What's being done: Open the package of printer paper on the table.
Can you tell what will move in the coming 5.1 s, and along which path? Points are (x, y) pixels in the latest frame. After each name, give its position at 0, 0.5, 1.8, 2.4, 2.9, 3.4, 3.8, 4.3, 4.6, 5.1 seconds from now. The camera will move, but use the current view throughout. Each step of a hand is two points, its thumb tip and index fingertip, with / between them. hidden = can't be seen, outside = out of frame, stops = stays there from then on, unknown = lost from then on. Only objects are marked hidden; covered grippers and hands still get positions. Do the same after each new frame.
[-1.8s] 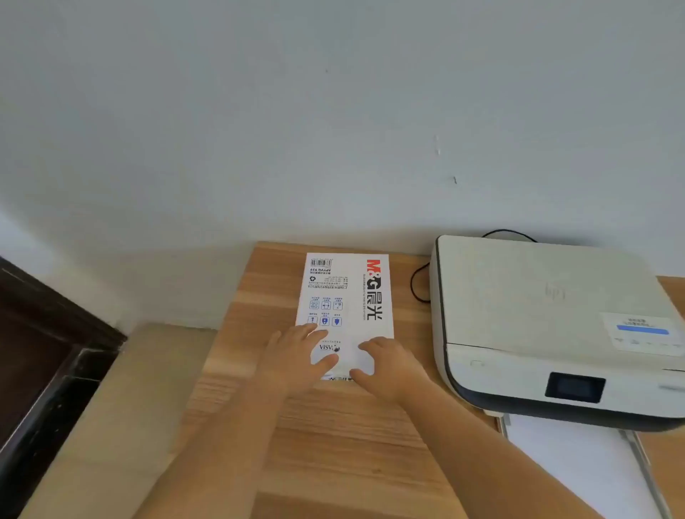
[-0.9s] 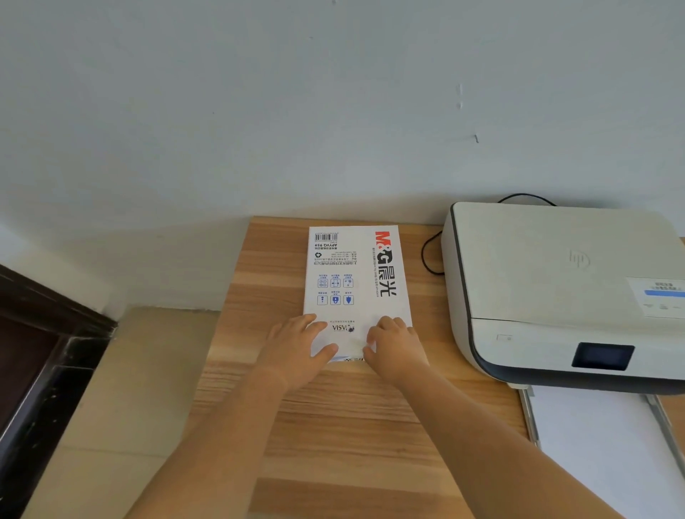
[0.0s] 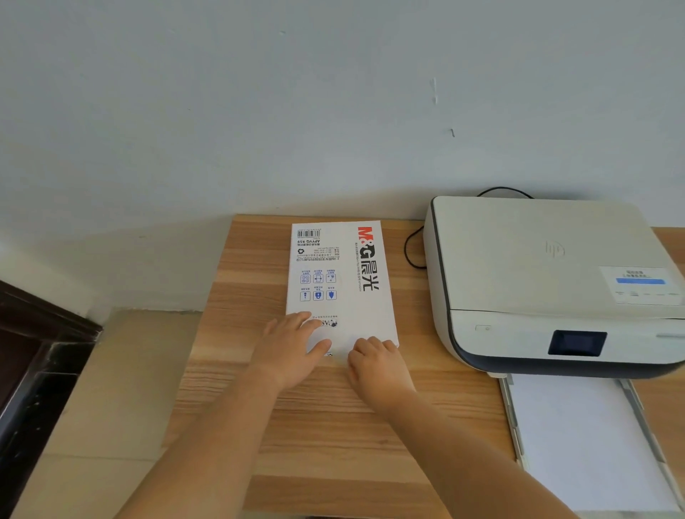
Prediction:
left hand: (327, 337)/(320, 317) (330, 345)/(322, 319) (335, 352)/(332, 320) (344, 361)/(346, 325) (353, 336)/(346, 323) (348, 335)/(341, 324) (329, 367)/(327, 349) (322, 377)/(328, 356) (313, 380)/(325, 358) (314, 377)/(322, 361)
right hand: (355, 376)/(361, 380) (360, 416)/(361, 406) (397, 365)/(408, 334) (397, 365)/(409, 336) (381, 356)/(396, 326) (365, 328)/(379, 305) stops

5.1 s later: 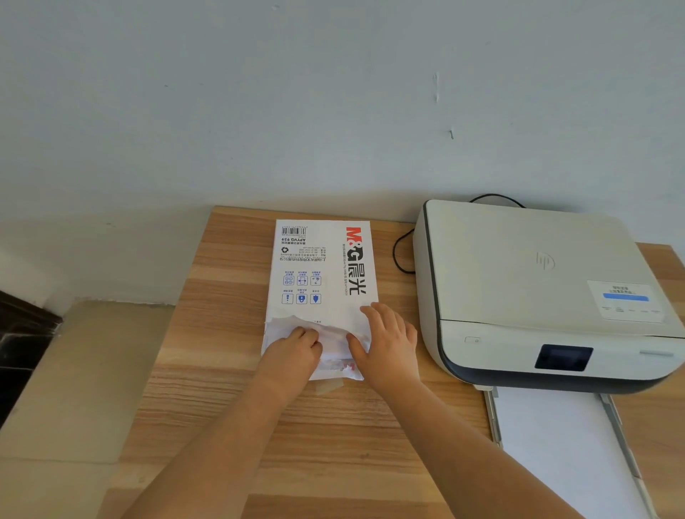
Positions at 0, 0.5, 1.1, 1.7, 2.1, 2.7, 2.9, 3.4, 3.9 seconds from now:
white printer paper: hidden hidden hidden hidden hidden (330, 374) (332, 382) (330, 388) (325, 401)
left hand: (293, 386)/(302, 369) (291, 390)/(305, 368) (287, 390)/(304, 370) (285, 390)/(303, 372) (290, 395)/(307, 374) (289, 410)/(307, 392) (289, 425)/(309, 406) (283, 449)/(307, 427) (286, 472)/(300, 460)
right hand: (351, 334)/(364, 307) (351, 335)/(363, 309) (352, 336)/(364, 310) (350, 341)/(362, 313) (349, 346)/(362, 314) (352, 363)/(364, 323) (355, 365)/(369, 328) (372, 379)/(391, 362) (378, 396)/(385, 397)

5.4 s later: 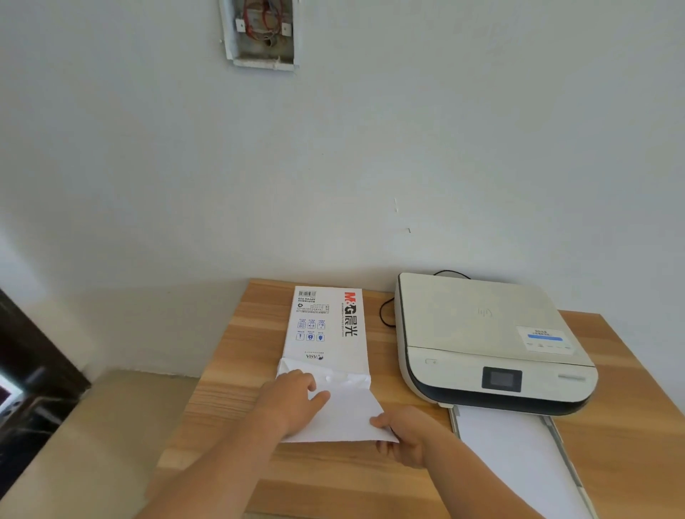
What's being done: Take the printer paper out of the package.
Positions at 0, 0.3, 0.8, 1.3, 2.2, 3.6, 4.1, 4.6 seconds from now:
white printer paper: (337, 415) (333, 431) (352, 416) (333, 418) (328, 396) (519, 465) (556, 449) (560, 427)
left hand: (327, 389)/(315, 388) (312, 400)/(301, 409) (303, 414)/(298, 438) (283, 380)/(274, 365) (285, 390)/(279, 346) (492, 463)/(457, 408) (520, 439)/(496, 393) (532, 423)/(503, 381)
right hand: (372, 427)/(366, 426) (380, 439)/(374, 440) (394, 405)/(386, 393) (389, 412)/(390, 406) (376, 400)/(386, 359) (569, 472)/(571, 417) (609, 458)/(608, 411) (609, 432)/(606, 390)

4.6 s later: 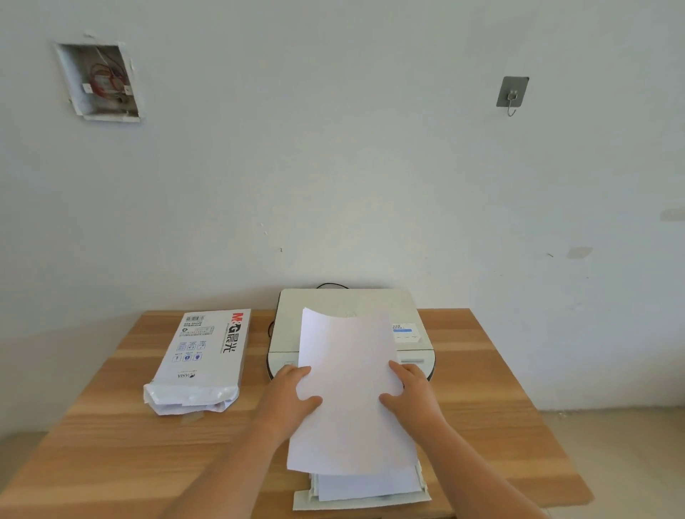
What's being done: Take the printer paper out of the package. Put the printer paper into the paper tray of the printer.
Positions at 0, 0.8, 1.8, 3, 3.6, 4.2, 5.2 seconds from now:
white printer paper: (349, 395) (370, 467) (372, 486) (365, 447) stops
left hand: (320, 393)/(308, 363) (340, 475)/(325, 438) (340, 509)/(322, 475) (333, 449)/(329, 424) (335, 443)/(331, 419) (346, 483)/(347, 443) (341, 483)/(347, 442)
right hand: (384, 392)/(393, 359) (406, 462)/(403, 430) (416, 497)/(417, 471) (395, 429)/(398, 417) (393, 429)/(395, 409) (398, 478)/(382, 436) (401, 481)/(384, 438)

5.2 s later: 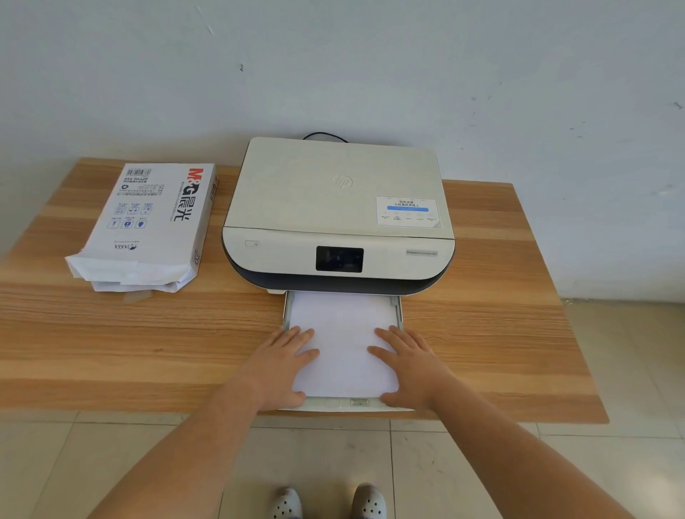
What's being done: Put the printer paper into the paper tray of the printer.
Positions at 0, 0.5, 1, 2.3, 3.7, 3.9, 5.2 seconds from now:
left hand: (308, 387)/(321, 342) (307, 387)/(322, 341) (308, 388)/(321, 343) (301, 387)/(318, 345) (304, 351)/(306, 318) (292, 330)/(286, 323) (286, 323)/(283, 334)
right hand: (380, 391)/(369, 341) (380, 390)/(368, 342) (380, 392)/(368, 343) (381, 392)/(369, 344) (393, 342)/(394, 325) (410, 328)/(408, 338) (400, 329)/(400, 335)

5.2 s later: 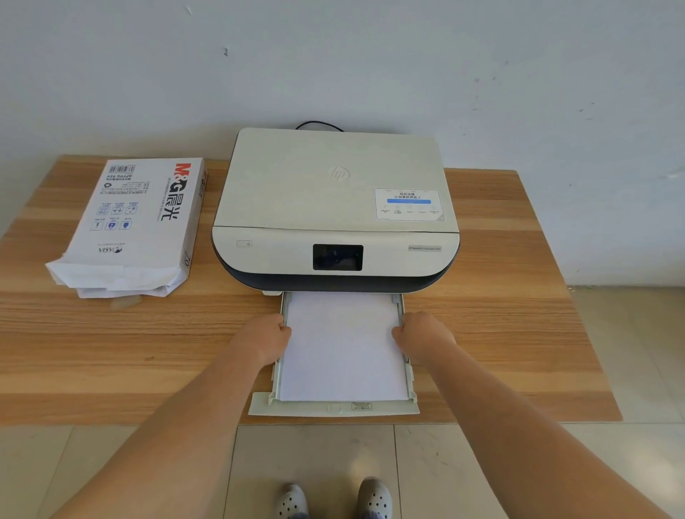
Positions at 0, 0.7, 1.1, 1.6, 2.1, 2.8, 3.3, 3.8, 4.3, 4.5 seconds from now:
left hand: (283, 326)/(281, 338) (286, 323)/(282, 330) (286, 324)/(283, 333) (284, 325)/(281, 332) (284, 324)/(282, 331) (298, 331)/(287, 327) (324, 408)/(312, 350) (319, 425)/(312, 366) (318, 411)/(306, 357) (320, 405)/(306, 343)
right hand: (404, 329)/(404, 335) (404, 328)/(403, 334) (405, 329)/(403, 332) (407, 328)/(405, 330) (406, 327)/(406, 328) (389, 335)/(400, 330) (355, 413)/(355, 349) (354, 421)/(359, 359) (359, 399)/(361, 339) (358, 399)/(365, 338)

